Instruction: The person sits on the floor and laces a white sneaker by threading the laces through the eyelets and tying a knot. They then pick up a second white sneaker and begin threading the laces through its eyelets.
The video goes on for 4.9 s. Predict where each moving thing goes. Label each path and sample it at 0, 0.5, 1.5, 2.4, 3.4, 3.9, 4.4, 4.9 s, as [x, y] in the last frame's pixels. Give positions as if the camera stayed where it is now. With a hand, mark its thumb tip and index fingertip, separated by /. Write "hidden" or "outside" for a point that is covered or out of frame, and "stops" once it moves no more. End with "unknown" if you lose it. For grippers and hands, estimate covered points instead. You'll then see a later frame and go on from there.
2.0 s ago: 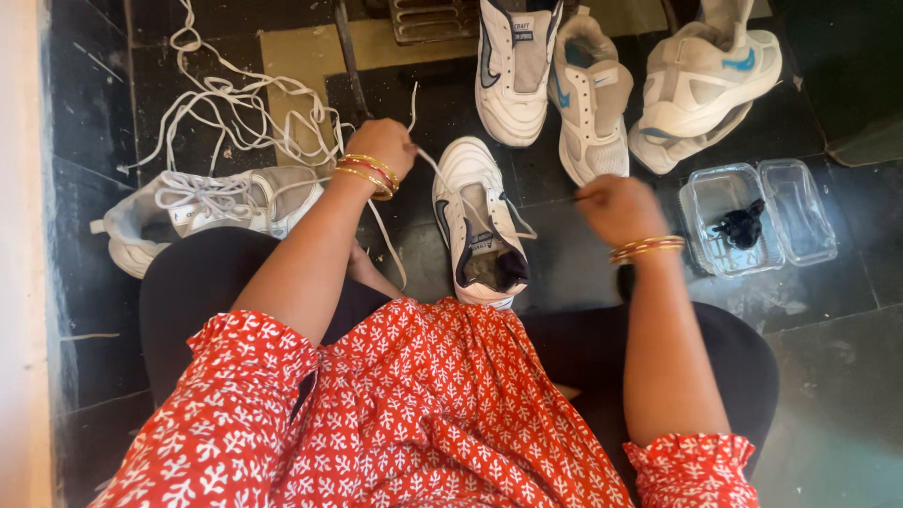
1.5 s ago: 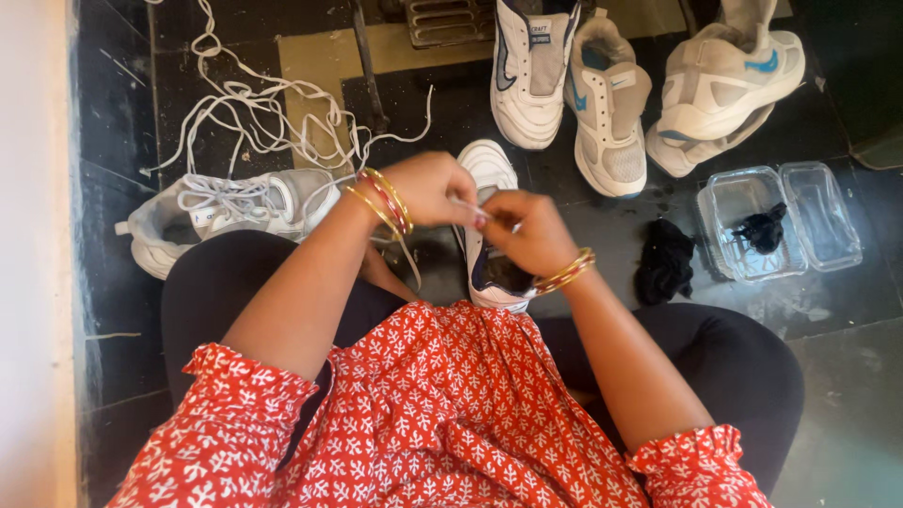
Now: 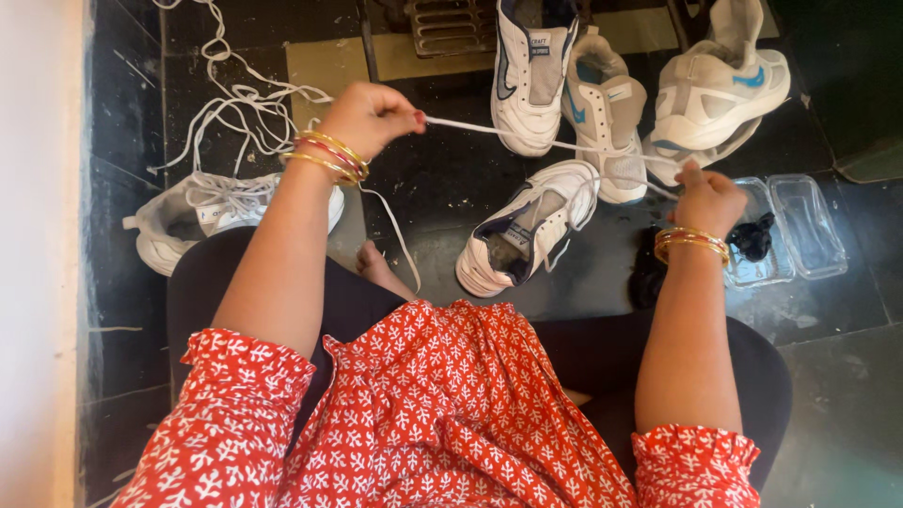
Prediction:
white sneaker with navy swoosh: [529, 230] [529, 230] [494, 232] stops
white shoelace: [543, 143] [442, 163] [497, 194] [508, 209] [511, 211] [509, 216] [510, 210] [535, 188]
left hand: [423, 120]/[419, 125] [125, 30]/[154, 56] [490, 192]/[493, 187] [495, 203]/[494, 206] [505, 205]/[500, 206] [503, 207]/[502, 208] [506, 206]/[506, 206] [505, 221]/[492, 224]
right hand: [690, 163]/[680, 180] [571, 198]/[586, 214] [525, 210]/[536, 187] [521, 208]/[524, 211] [527, 210]/[526, 211] [523, 199]/[520, 200] [518, 198]/[519, 196] [569, 177]/[567, 173]

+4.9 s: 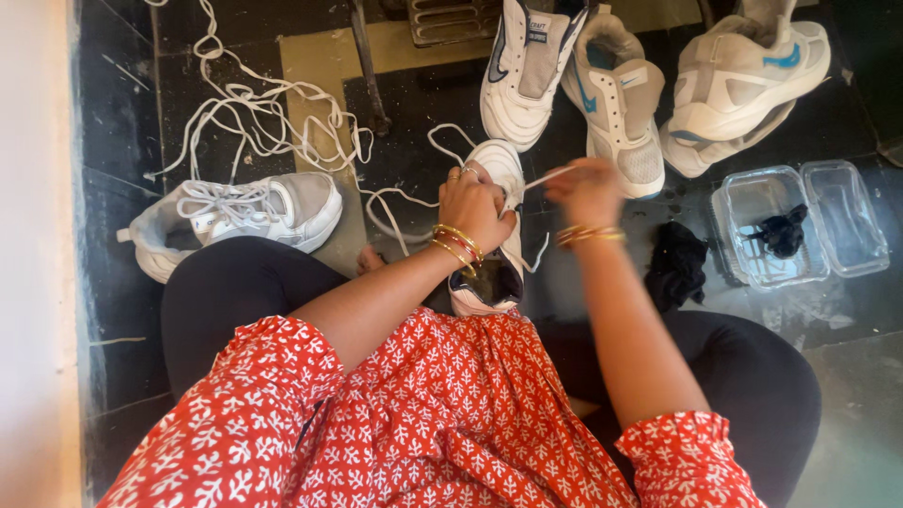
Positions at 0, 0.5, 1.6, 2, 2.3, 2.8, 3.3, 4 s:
white sneaker with navy swoosh: [497, 231] [490, 225] [484, 221] [486, 223] [479, 221] [468, 215] [472, 214] [482, 230]
white shoelace: [539, 181] [545, 219] [550, 186] [550, 203] [547, 196] [591, 212] [584, 192] [542, 178]
left hand: [508, 214]/[494, 218] [501, 206]/[493, 205] [464, 195]/[460, 195] [468, 202]/[461, 196] [449, 190]/[450, 191] [464, 190]/[446, 175] [462, 209]/[448, 177] [473, 186]/[474, 185]
right hand: [574, 169]/[571, 164] [571, 177]/[573, 157] [573, 188]/[580, 191] [569, 203]/[572, 172] [559, 197]/[564, 198] [636, 193]/[646, 195] [572, 247]/[590, 232] [509, 197]/[509, 196]

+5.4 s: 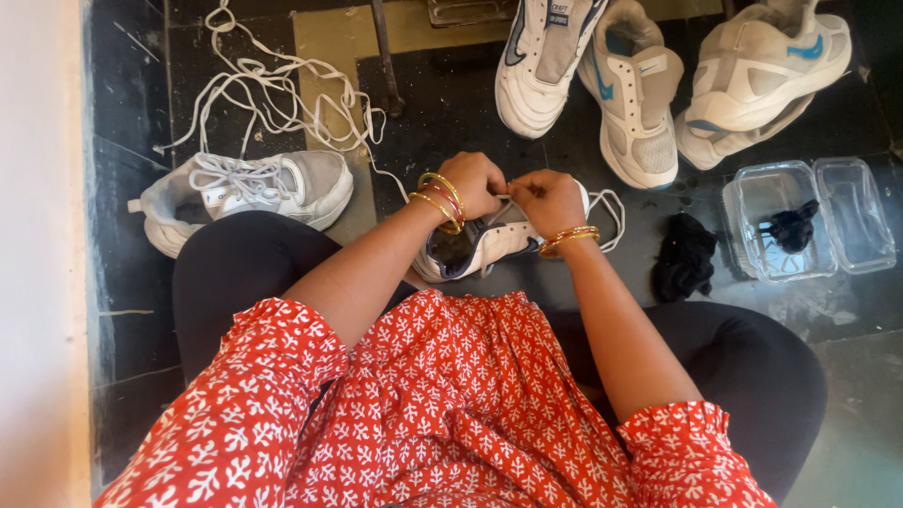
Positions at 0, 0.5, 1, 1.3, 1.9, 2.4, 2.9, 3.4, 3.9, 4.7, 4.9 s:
white sneaker with navy swoosh: [499, 231] [506, 228] [505, 236] [503, 231] [501, 236] [504, 233] [490, 214] [495, 213] [505, 200] [511, 192] [510, 183]
white shoelace: [593, 205] [573, 176] [544, 217] [559, 173] [527, 205] [573, 178] [572, 181] [520, 187] [519, 206] [515, 195] [513, 190]
left hand: [496, 205]/[500, 193] [492, 205]/[497, 197] [498, 206]/[507, 201] [483, 196]/[496, 194] [488, 199]/[502, 196] [481, 197]/[499, 196] [497, 178]/[499, 164] [487, 222]/[497, 211] [490, 202]/[500, 202] [503, 194]/[504, 186] [501, 190]/[500, 180]
right hand: [514, 189]/[515, 186] [696, 140]/[685, 143] [529, 202]/[531, 177] [683, 144]/[679, 139] [530, 198]/[524, 183] [694, 149]/[695, 144] [626, 159]/[626, 163] [534, 195]/[532, 190] [529, 204]/[522, 197] [525, 198]/[521, 192] [527, 195]/[517, 178]

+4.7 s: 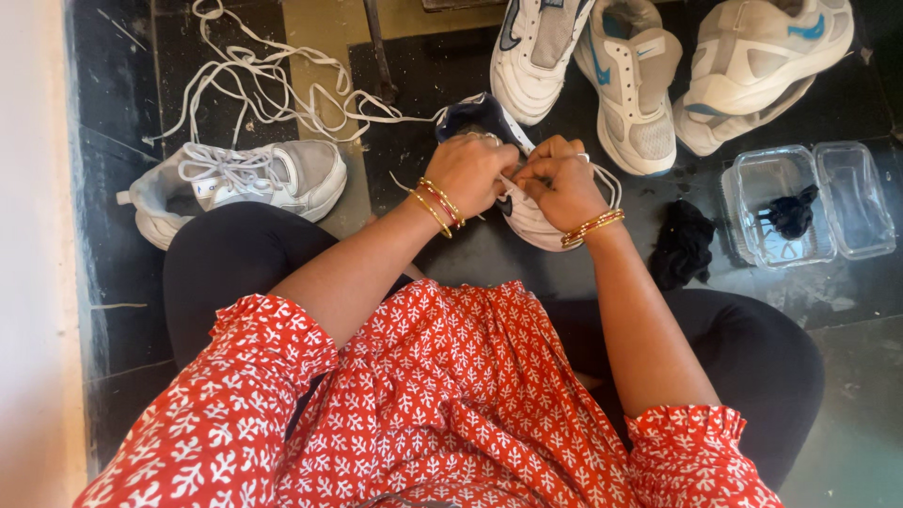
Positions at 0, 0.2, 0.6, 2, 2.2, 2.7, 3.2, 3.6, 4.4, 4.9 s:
white sneaker with navy swoosh: [508, 181] [507, 171] [498, 163] [478, 147] [477, 148] [484, 146] [478, 152] [480, 150] [473, 162] [475, 163]
white shoelace: [512, 183] [510, 178] [502, 157] [496, 152] [529, 182] [505, 164] [532, 204] [527, 212] [531, 259] [532, 273]
left hand: [500, 183]/[500, 174] [497, 179]/[496, 168] [496, 172]/[486, 159] [488, 166]/[477, 165] [479, 163]/[475, 162] [493, 165]/[479, 165] [478, 153]/[471, 159] [475, 148]/[468, 153] [455, 146]/[460, 144] [458, 140]/[458, 136]
right hand: [522, 186]/[519, 180] [524, 184]/[514, 167] [509, 174]/[503, 167] [509, 175]/[517, 177] [580, 211]/[578, 211] [501, 175]/[515, 176] [563, 240]/[585, 249] [569, 252]/[559, 251] [601, 237]/[598, 231] [565, 178]/[569, 171]

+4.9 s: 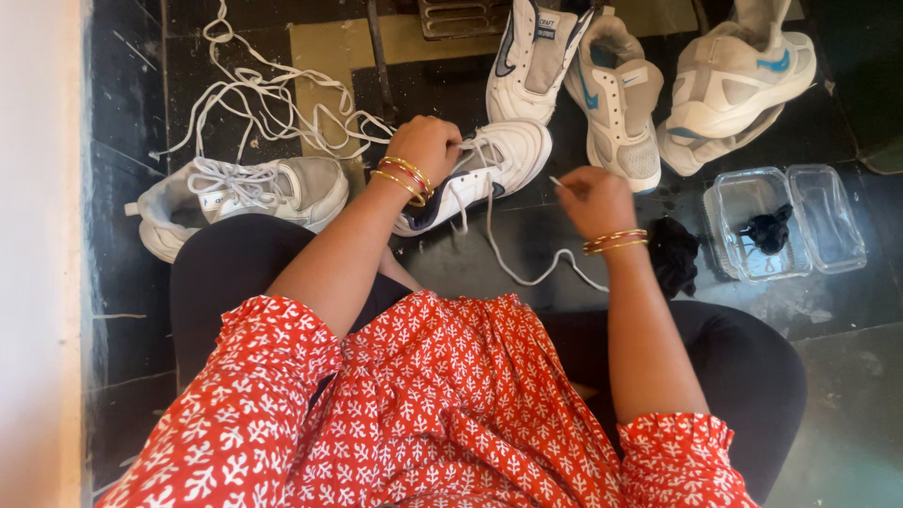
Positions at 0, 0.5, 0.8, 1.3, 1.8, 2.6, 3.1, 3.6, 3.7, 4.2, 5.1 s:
white sneaker with navy swoosh: [473, 174] [484, 226] [485, 229] [486, 231] [496, 236] [497, 230] [494, 228] [488, 225] [491, 223] [491, 223] [492, 214]
white shoelace: [528, 281] [517, 270] [508, 268] [498, 266] [508, 219] [522, 210] [547, 183] [508, 212] [522, 212] [526, 184] [513, 192]
left hand: [457, 151]/[457, 147] [481, 176]/[481, 176] [490, 179]/[489, 179] [482, 197]/[488, 183] [480, 189]/[500, 188] [474, 192]/[492, 190] [473, 192]/[489, 190] [491, 203]/[494, 188] [497, 227]/[494, 214] [419, 213]/[391, 195] [468, 214]/[489, 197]
right hand: [560, 189]/[563, 182] [505, 190]/[509, 187] [500, 198]/[505, 197] [496, 197]/[506, 194] [513, 194]/[513, 189] [588, 164]/[586, 156] [669, 153]/[666, 153] [518, 195]/[520, 191] [522, 190]/[526, 188] [599, 164]/[609, 166] [532, 186]/[533, 169]

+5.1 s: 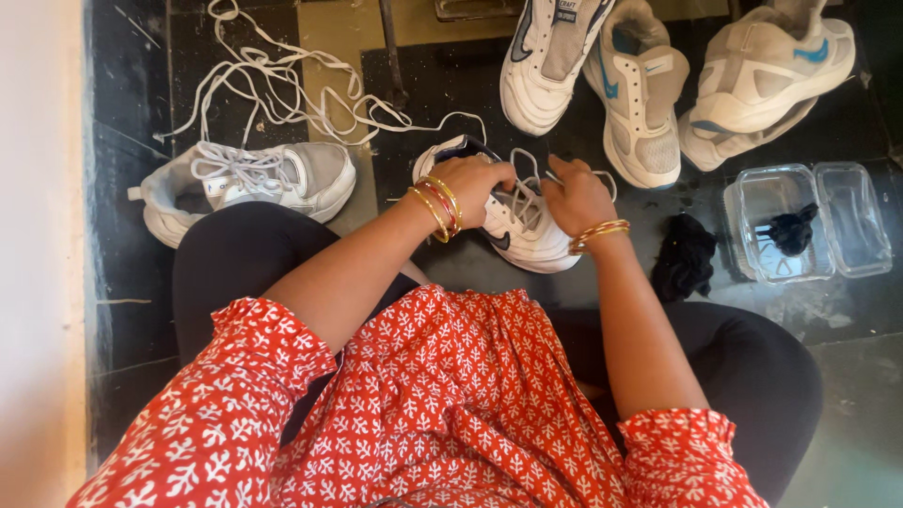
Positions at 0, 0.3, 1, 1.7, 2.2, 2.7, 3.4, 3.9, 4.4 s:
white sneaker with navy swoosh: [502, 209] [506, 209] [512, 207] [511, 204] [500, 181] stops
white shoelace: [525, 186] [525, 195] [519, 207] [519, 213] [525, 153] [516, 152] [512, 160] [534, 190] [528, 202]
left hand: [478, 207]/[500, 191] [486, 220]/[500, 198] [488, 200]/[498, 193] [493, 195]/[500, 189] [493, 179]/[492, 167] [490, 176]/[481, 170] [496, 172]/[489, 158] [496, 176]/[491, 154] [486, 184]/[486, 146]
right hand: [545, 181]/[547, 163] [536, 191]/[531, 178] [521, 204]/[517, 195] [517, 204]/[512, 195] [503, 184]/[507, 182] [693, 123]/[683, 127] [516, 191]/[528, 188] [564, 239]/[583, 225] [539, 233]/[558, 230]

